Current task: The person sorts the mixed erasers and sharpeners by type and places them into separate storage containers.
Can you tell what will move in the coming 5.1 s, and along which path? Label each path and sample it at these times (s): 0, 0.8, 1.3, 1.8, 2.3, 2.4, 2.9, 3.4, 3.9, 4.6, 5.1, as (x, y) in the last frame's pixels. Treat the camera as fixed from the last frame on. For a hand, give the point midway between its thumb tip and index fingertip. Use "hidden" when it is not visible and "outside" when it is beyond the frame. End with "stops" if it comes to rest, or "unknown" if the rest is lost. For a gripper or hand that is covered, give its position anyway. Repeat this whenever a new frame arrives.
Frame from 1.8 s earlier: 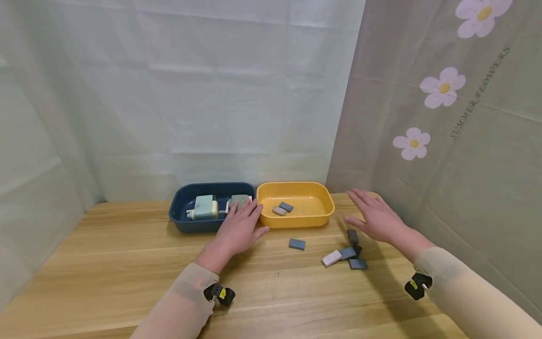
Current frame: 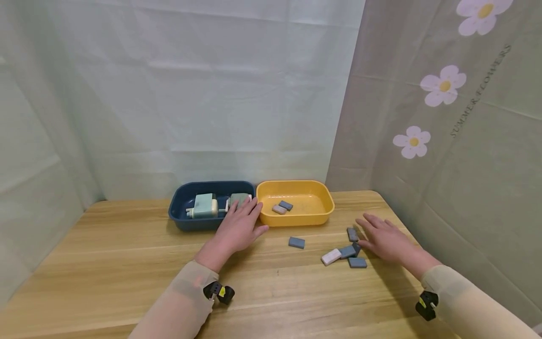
small gray eraser: (352, 234) (352, 233) (352, 231) (349, 222) (345, 212) (344, 210) (334, 203) (324, 196) (316, 192) (312, 191) (309, 190)
right hand: (349, 233) (346, 236) (346, 232) (345, 226) (342, 215) (340, 213) (329, 206) (319, 198) (312, 192) (306, 192) (304, 191)

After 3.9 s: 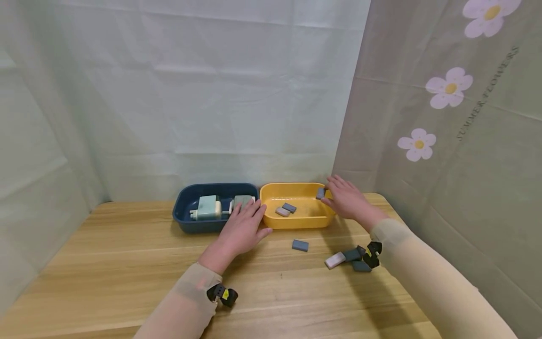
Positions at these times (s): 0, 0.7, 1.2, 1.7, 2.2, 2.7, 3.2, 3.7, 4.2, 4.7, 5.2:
small gray eraser: (320, 194) (316, 193) (313, 192) (310, 195) (321, 211) stops
right hand: (315, 194) (310, 194) (307, 193) (304, 192) (305, 190) (310, 193) (317, 200) (325, 206) (334, 212) (341, 221) (347, 232)

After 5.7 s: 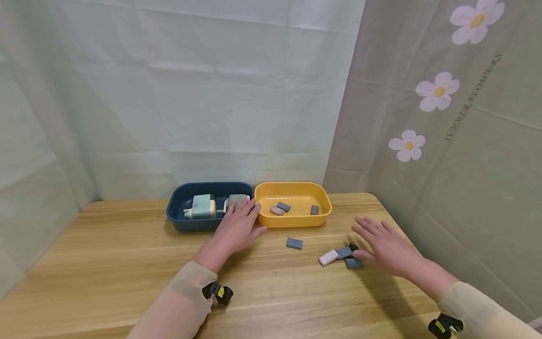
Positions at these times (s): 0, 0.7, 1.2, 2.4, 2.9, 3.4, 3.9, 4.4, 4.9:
blue-gray rectangular eraser: (354, 264) (354, 264) (354, 264) (354, 263) (356, 264) (354, 255) (350, 243) (343, 234) (337, 226)
right hand: (345, 241) (347, 259) (349, 266) (349, 268) (351, 268) (350, 260) (345, 248) (339, 239) (334, 231)

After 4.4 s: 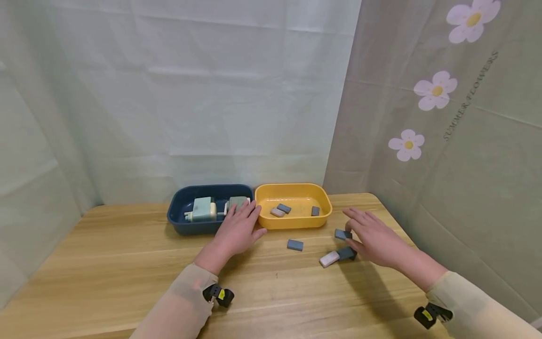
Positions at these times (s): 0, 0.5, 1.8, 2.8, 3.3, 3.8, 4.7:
blue-gray rectangular eraser: (343, 234) (337, 226) (324, 207) (319, 202) (313, 200) (308, 202) (304, 203)
right hand: (339, 240) (334, 232) (320, 212) (314, 206) (308, 205) (305, 206) (299, 207)

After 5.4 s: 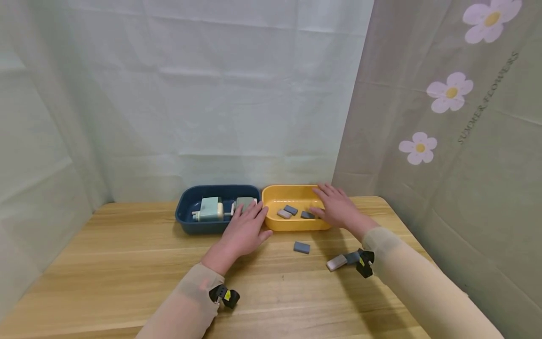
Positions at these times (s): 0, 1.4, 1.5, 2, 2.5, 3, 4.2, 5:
right hand: (302, 199) (298, 220) (297, 222) (297, 233) (296, 244) (295, 250) stops

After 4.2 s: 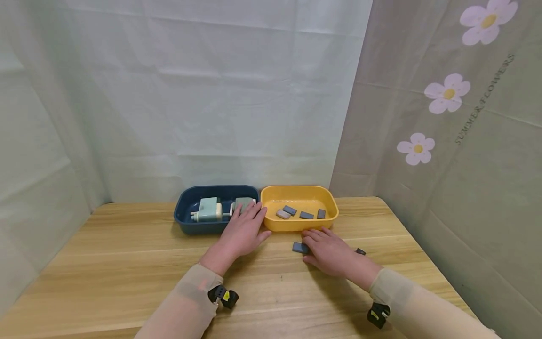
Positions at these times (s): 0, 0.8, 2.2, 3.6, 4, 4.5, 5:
blue-gray rectangular eraser: (301, 248) (301, 249) (306, 245) (316, 218) (317, 210) (316, 204) (315, 199)
right hand: (294, 250) (296, 250) (302, 250) (312, 222) (313, 215) (312, 207) (310, 202)

